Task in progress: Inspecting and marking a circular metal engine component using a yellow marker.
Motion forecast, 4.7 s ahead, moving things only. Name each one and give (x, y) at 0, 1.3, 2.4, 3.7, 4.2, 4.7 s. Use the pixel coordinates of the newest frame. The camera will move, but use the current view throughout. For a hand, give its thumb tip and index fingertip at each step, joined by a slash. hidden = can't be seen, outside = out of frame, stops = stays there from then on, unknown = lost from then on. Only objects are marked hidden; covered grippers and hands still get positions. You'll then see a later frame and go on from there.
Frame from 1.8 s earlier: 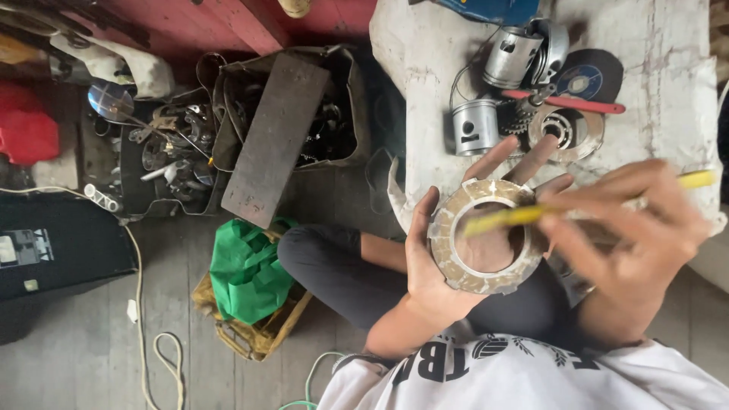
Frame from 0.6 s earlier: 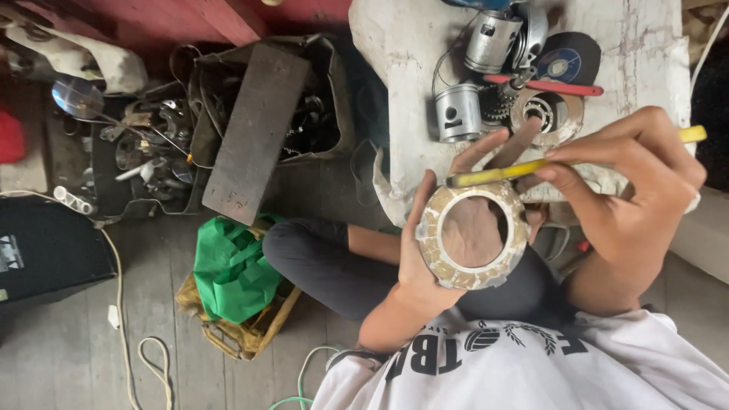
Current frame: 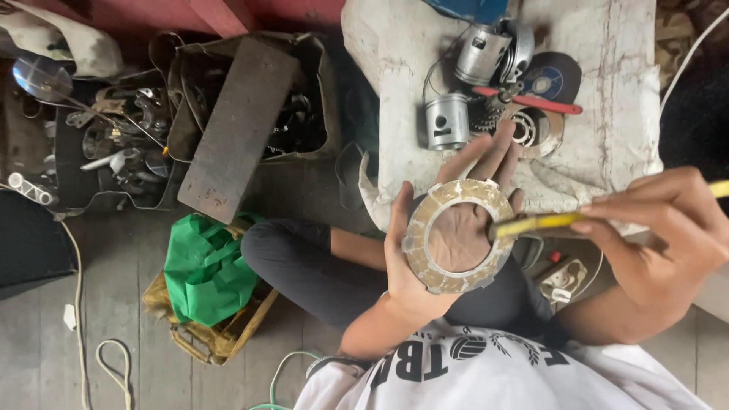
yellow toothbrush-like tool: (613, 212) (602, 189) (560, 202) (544, 236) (590, 195) (565, 232)
left hand: (409, 183)/(487, 141) (427, 188)/(493, 155) (432, 192)/(498, 167) (433, 194)/(504, 164) (438, 193)/(509, 161) (429, 195)/(485, 174)
right hand: (573, 214)/(591, 203) (561, 186)/(580, 178) (514, 207)/(538, 198) (512, 246)/(532, 231) (562, 189)/(582, 184) (545, 236)/(560, 225)

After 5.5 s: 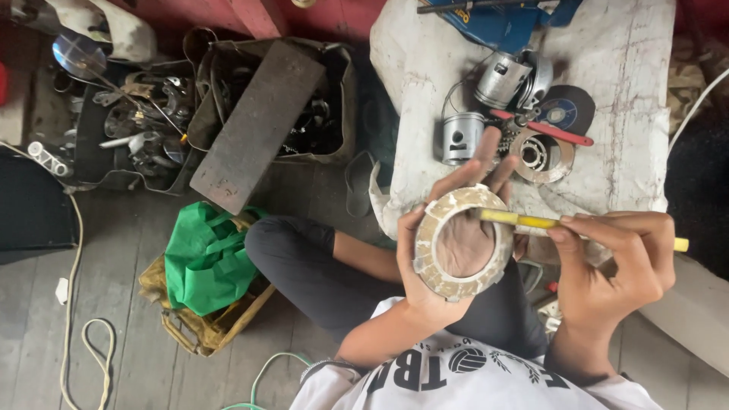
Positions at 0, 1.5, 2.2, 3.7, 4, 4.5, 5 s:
ring-shaped clutch plate with tan pads: (464, 243) (471, 255) (467, 255) (476, 257) (475, 263) (480, 258) (471, 264)
yellow toothbrush-like tool: (581, 229) (550, 275) (549, 281) (546, 275) (570, 243) (545, 253) (540, 254)
left hand: (425, 202)/(480, 169) (429, 219)/(516, 176) (441, 215)/(527, 198) (456, 214)/(541, 213) (467, 217)/(550, 191) (464, 215)/(553, 191) (455, 261)/(527, 187)
right hand: (555, 221)/(570, 219) (516, 284)/(536, 274) (520, 307)/(528, 283) (512, 289)/(527, 279) (554, 249)/(568, 241) (530, 243)/(543, 247) (512, 252)/(533, 253)

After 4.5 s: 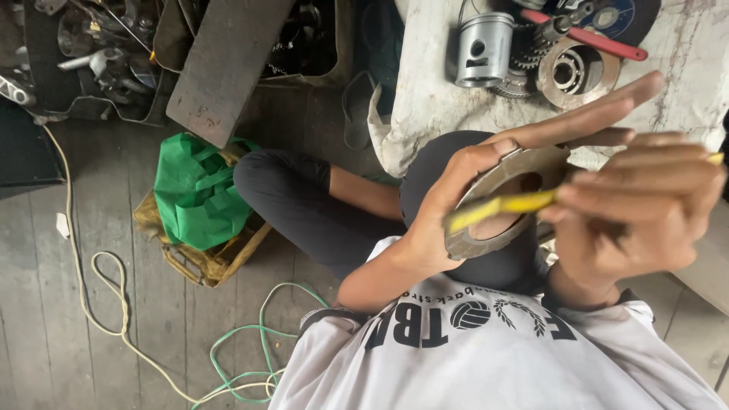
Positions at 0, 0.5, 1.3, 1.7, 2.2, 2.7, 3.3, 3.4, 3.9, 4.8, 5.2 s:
ring-shaped clutch plate with tan pads: (506, 203) (491, 208) (514, 199) (508, 198) (503, 197) (509, 200) (521, 209) (516, 208) (516, 208) (506, 207) (497, 208)
yellow toothbrush-like tool: (584, 194) (577, 195) (575, 176) (564, 192) (567, 183) (570, 179) (545, 207) (581, 173) (623, 142) (619, 140) (585, 171)
left hand: (490, 146)/(623, 110) (470, 204)/(581, 106) (476, 133)/(587, 123) (479, 134)/(588, 128) (462, 141)/(572, 128) (478, 136)/(585, 138) (490, 143)/(609, 134) (492, 141)/(602, 133) (506, 138)/(626, 114) (506, 136)/(625, 141) (520, 136)/(617, 131)
right hand: (566, 181)/(583, 187) (540, 192)/(568, 194) (536, 187)/(565, 177) (519, 209)/(547, 199) (506, 216)/(543, 196) (510, 212)/(553, 185) (490, 237)/(528, 210) (520, 200)/(568, 178) (556, 175)/(599, 152) (557, 169)/(579, 157) (527, 205)/(573, 185)

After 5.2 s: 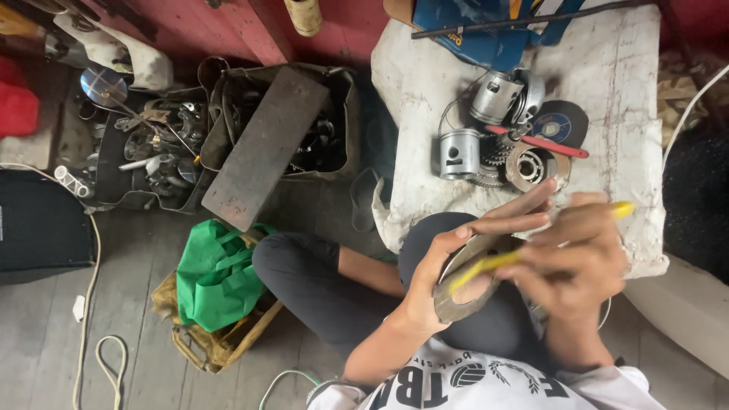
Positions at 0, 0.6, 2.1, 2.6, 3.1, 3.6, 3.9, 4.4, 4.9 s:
ring-shaped clutch plate with tan pads: (474, 276) (473, 282) (470, 276) (469, 275) (476, 275) (487, 281) (507, 279) (541, 188) (574, 159)
yellow toothbrush-like tool: (540, 247) (549, 240) (512, 263) (500, 274) (509, 270) (542, 246) (555, 255) (648, 178) outside
left hand: (483, 222)/(548, 217) (465, 230)/(539, 224) (457, 223)/(533, 215) (466, 232)/(527, 215) (464, 222)/(536, 212) (482, 222)/(548, 208) (491, 209)/(587, 215) (510, 127)/(570, 132) (550, 119)/(583, 96)
right hand: (502, 275)/(533, 258) (507, 262)/(529, 252) (480, 285)/(504, 268) (472, 295)/(496, 279) (475, 296)/(500, 277) (508, 266)/(540, 249) (537, 264)/(569, 243) (646, 161)/(607, 182) (606, 174)/(617, 191)

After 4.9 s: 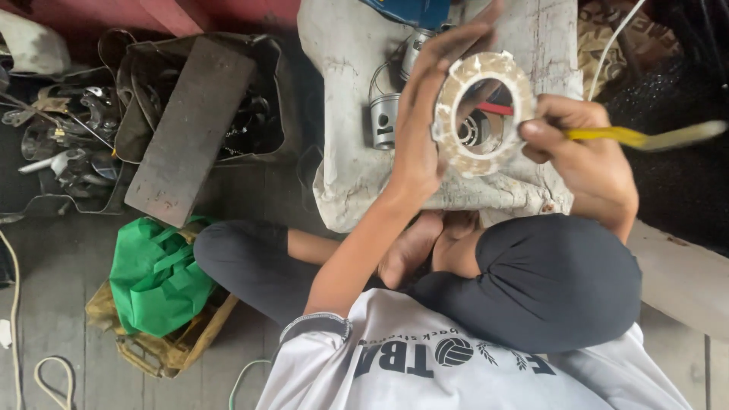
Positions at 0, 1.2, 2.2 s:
ring-shaped clutch plate with tan pads: (484, 114) (447, 131) (437, 134)
yellow toothbrush-like tool: (632, 137) (503, 119) (485, 122)
left hand: (447, 69)/(478, 40) (433, 134)/(453, 100) (422, 133)/(432, 103)
right hand: (522, 128)/(533, 144) (496, 128)/(488, 119) (472, 129)/(475, 110)

